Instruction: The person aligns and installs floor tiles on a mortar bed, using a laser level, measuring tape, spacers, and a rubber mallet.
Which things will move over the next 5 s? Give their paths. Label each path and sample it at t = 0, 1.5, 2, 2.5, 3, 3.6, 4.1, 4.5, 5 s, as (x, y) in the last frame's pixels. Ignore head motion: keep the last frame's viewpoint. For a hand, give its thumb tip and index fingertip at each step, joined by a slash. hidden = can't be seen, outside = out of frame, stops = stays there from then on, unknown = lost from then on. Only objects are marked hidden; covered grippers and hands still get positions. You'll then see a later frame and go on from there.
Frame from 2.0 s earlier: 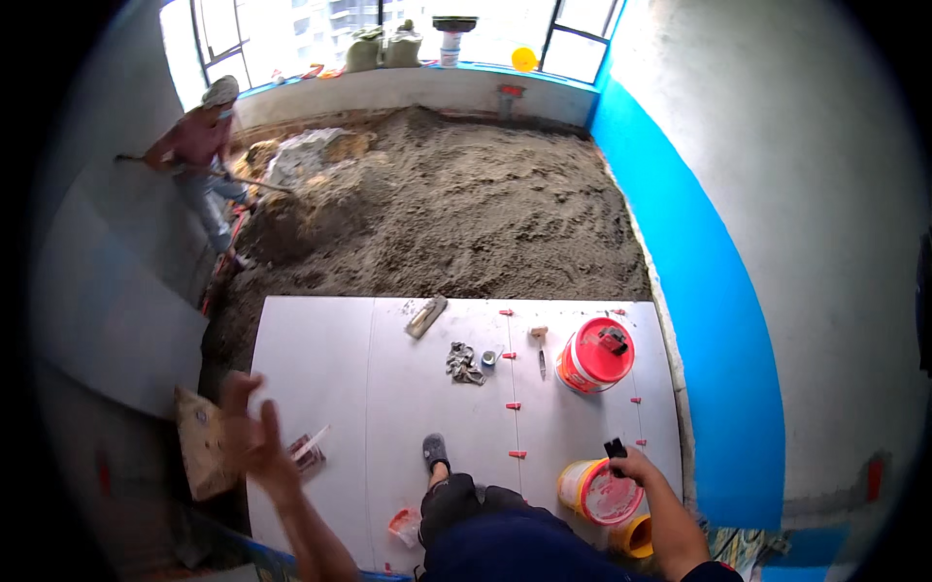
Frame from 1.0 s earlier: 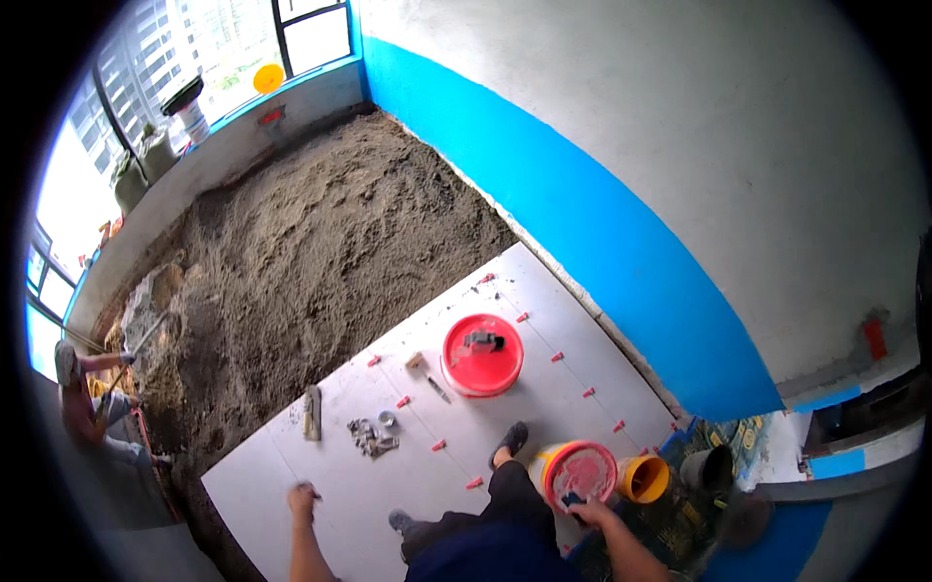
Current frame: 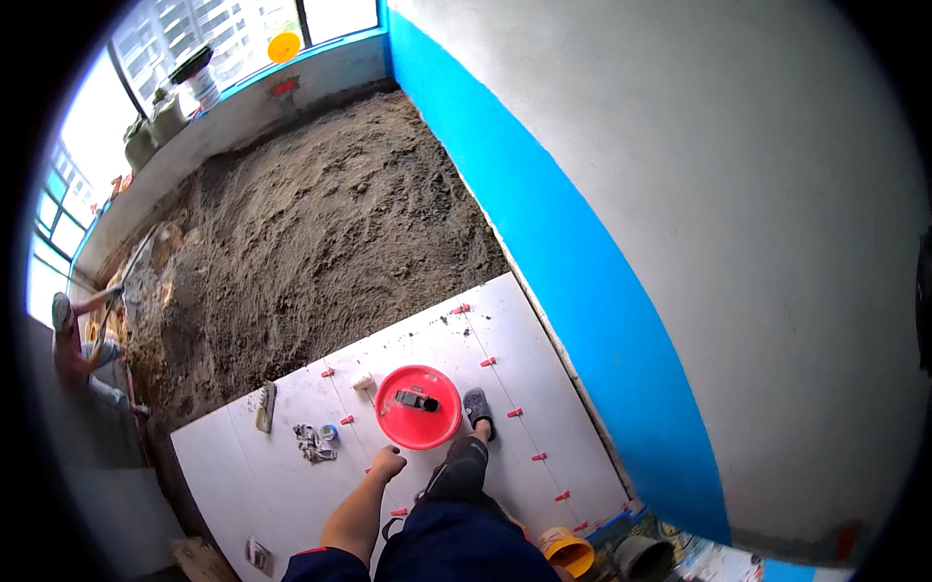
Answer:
black battery pack: hidden (534, 363) (496, 356) (505, 361) (507, 350) (520, 340) hidden hidden hidden
red and black laser level: (417, 400) (424, 393) (472, 375) (485, 369) (491, 356) (495, 338) (529, 326) (517, 312) (528, 305)
left hand: (400, 462)/(397, 453) (420, 409)/(420, 389) (482, 395)/(472, 369) (497, 383)/(486, 361) (501, 375)/(488, 347) (509, 344)/(508, 330) (500, 346)/(499, 353) (409, 296)/(411, 291) (485, 298)/(486, 293)
right hand: (545, 559)/(549, 559) (533, 365)/(536, 362) (503, 362)/(493, 348) (517, 371)/(494, 354) (506, 352)/(502, 347) (515, 354)/(509, 329) (534, 334)/(540, 330) (523, 318)/(524, 311) (532, 311)/(536, 306)

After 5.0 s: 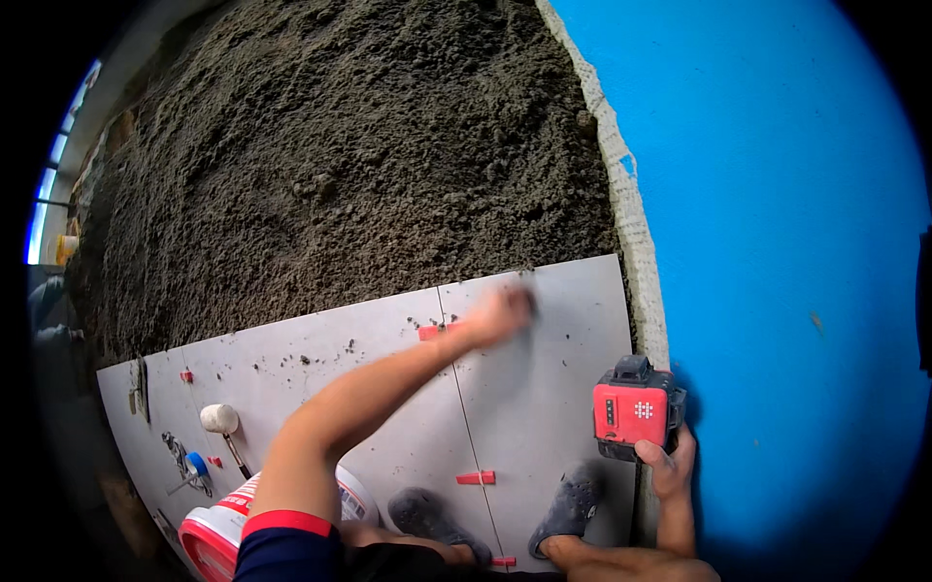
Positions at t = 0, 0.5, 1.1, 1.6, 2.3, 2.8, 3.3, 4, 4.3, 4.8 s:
red and black laser level: (638, 410) (612, 458) (611, 460) (603, 395) (585, 364) (585, 367) (593, 357) (581, 369) stops
left hand: (520, 308)/(530, 293) (554, 425)/(593, 407) (577, 450)/(613, 432) (565, 360)/(573, 316) (564, 433)/(574, 377) (564, 424)/(573, 385) (563, 419)/(574, 377) (580, 404)/(589, 375) (573, 409)/(578, 381) (556, 395)/(568, 370)
right hand: (643, 444)/(654, 405) (623, 494)/(626, 448) (626, 489)/(638, 432) (598, 423)/(631, 402) (577, 391)/(621, 374) (579, 392)/(618, 374) (589, 394)/(641, 362) (583, 395)/(616, 373) (590, 411)/(613, 396) (594, 437)/(608, 450)

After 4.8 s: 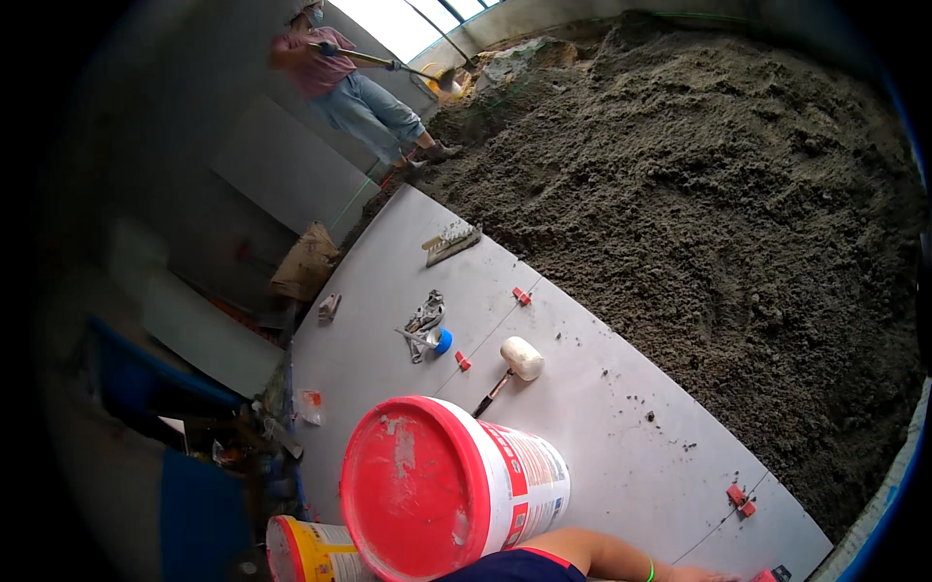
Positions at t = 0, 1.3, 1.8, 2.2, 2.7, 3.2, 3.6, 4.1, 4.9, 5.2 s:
steel ruler on a blue round base: (438, 340) (438, 340) (438, 340) (438, 340) (453, 343) (394, 266) (406, 205) (426, 209) stops
left hand: outside outside (258, 564)/(267, 577) (250, 499)/(257, 514) (250, 434)/(254, 448) (301, 373)/(304, 376) (349, 287)/(351, 288) (421, 254)/(419, 241) (420, 244)/(419, 227) (437, 221)/(434, 216)
right hand: outside outside (361, 521)/(373, 538) (378, 422)/(376, 444) (452, 365)/(453, 368) (393, 255)/(394, 257) (398, 195)/(401, 193) (414, 192)/(419, 185) (413, 249)/(416, 248) (415, 246)/(421, 237)

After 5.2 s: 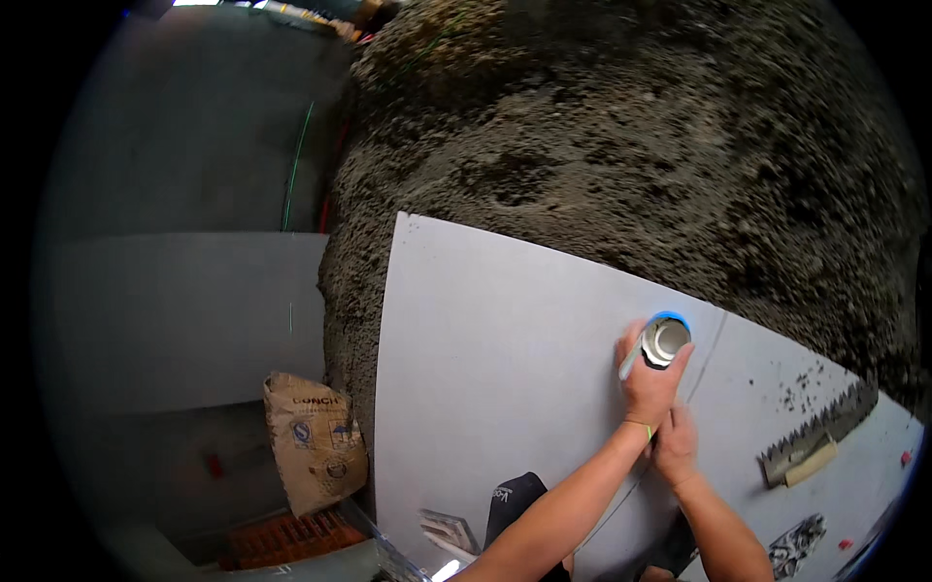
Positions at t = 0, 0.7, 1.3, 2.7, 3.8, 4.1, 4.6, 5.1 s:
steel ruler on a blue round base: (666, 338) (422, 235) (401, 222) (505, 388) stops
left hand: (686, 349)/(645, 322) (413, 232)/(415, 235) (395, 217)/(396, 222) (519, 545)/(521, 539) (554, 576)/(559, 573) (551, 579)/(556, 575) stops
right hand: (648, 426)/(654, 403) (625, 382)/(634, 339) (630, 385)/(640, 342) (750, 297)/(750, 285) (757, 233)/(753, 237) (752, 234)/(751, 235) (748, 237)/(748, 241) (753, 257)/(752, 265)

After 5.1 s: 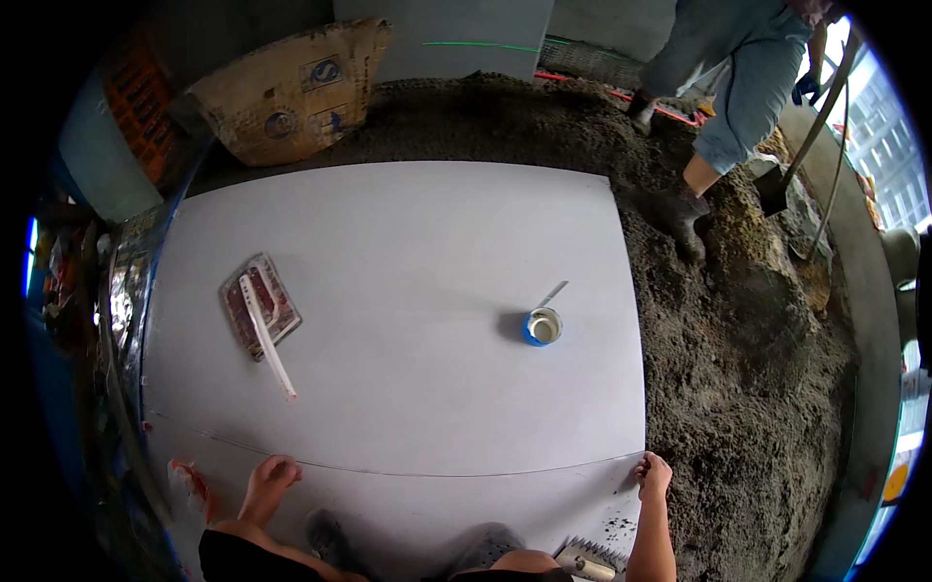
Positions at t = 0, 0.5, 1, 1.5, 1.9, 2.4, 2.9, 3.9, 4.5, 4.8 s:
notched trowel with wooden handle: (590, 562) (590, 562) (590, 562) (590, 562) (590, 562) (590, 562) (590, 562) (590, 562) (618, 568) (653, 499)
left hand: (291, 468)/(294, 464) (290, 463)/(294, 461) (286, 463)/(289, 462) (290, 462)/(292, 459) (309, 462)/(309, 454) (405, 450)/(436, 425) (425, 468)/(463, 401) (442, 443)/(476, 379) (500, 396)/(464, 342) (527, 377)/(470, 338)
right hand: (651, 453)/(645, 455) (654, 446)/(648, 447) (654, 450)/(646, 451) (652, 449)/(645, 452) (653, 447)/(646, 449) (662, 550)/(660, 553) outside outside (623, 580)/(618, 581) (671, 504)/(666, 514)

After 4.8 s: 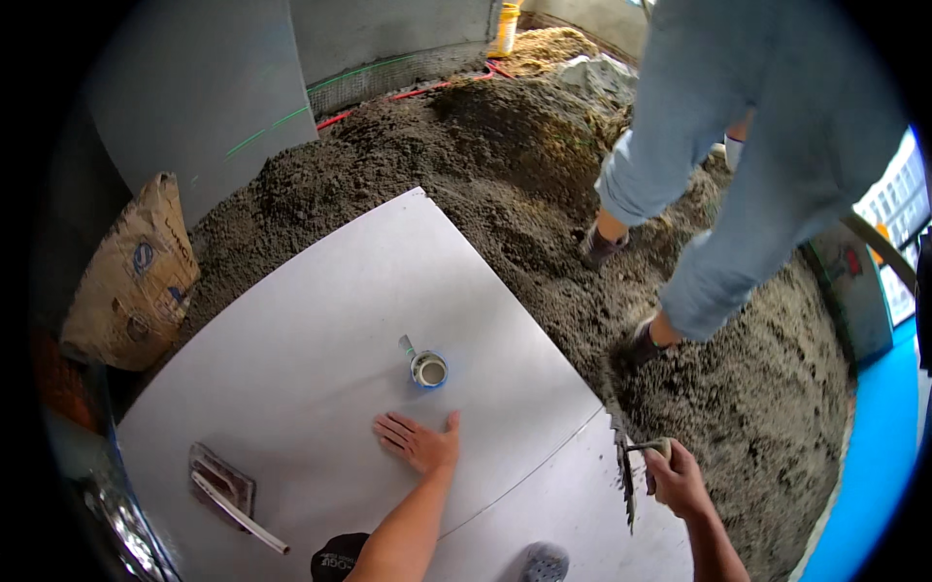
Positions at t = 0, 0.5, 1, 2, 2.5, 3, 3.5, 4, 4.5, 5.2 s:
notched trowel with wooden handle: (626, 458) (605, 355) (569, 344) (559, 321) (516, 260) (525, 282) (616, 381) (575, 351) (639, 416) (692, 545)
left hand: (455, 414)/(386, 414) (423, 355)/(367, 370) (417, 361)/(367, 371) (416, 361)/(366, 369) (416, 358)/(367, 366) (417, 357)/(367, 362) (417, 356)/(366, 360) (416, 357)/(365, 359) (418, 356)/(367, 359) (399, 381)/(354, 363)
right hand: (646, 453)/(650, 461) (599, 336)/(615, 349) (569, 327)/(591, 338) (565, 303)/(580, 322) (519, 244)/(537, 259) (525, 259)/(535, 287) (627, 367)/(633, 395) (578, 340)/(593, 360) (651, 408)/(655, 428) (703, 559)/(699, 563)

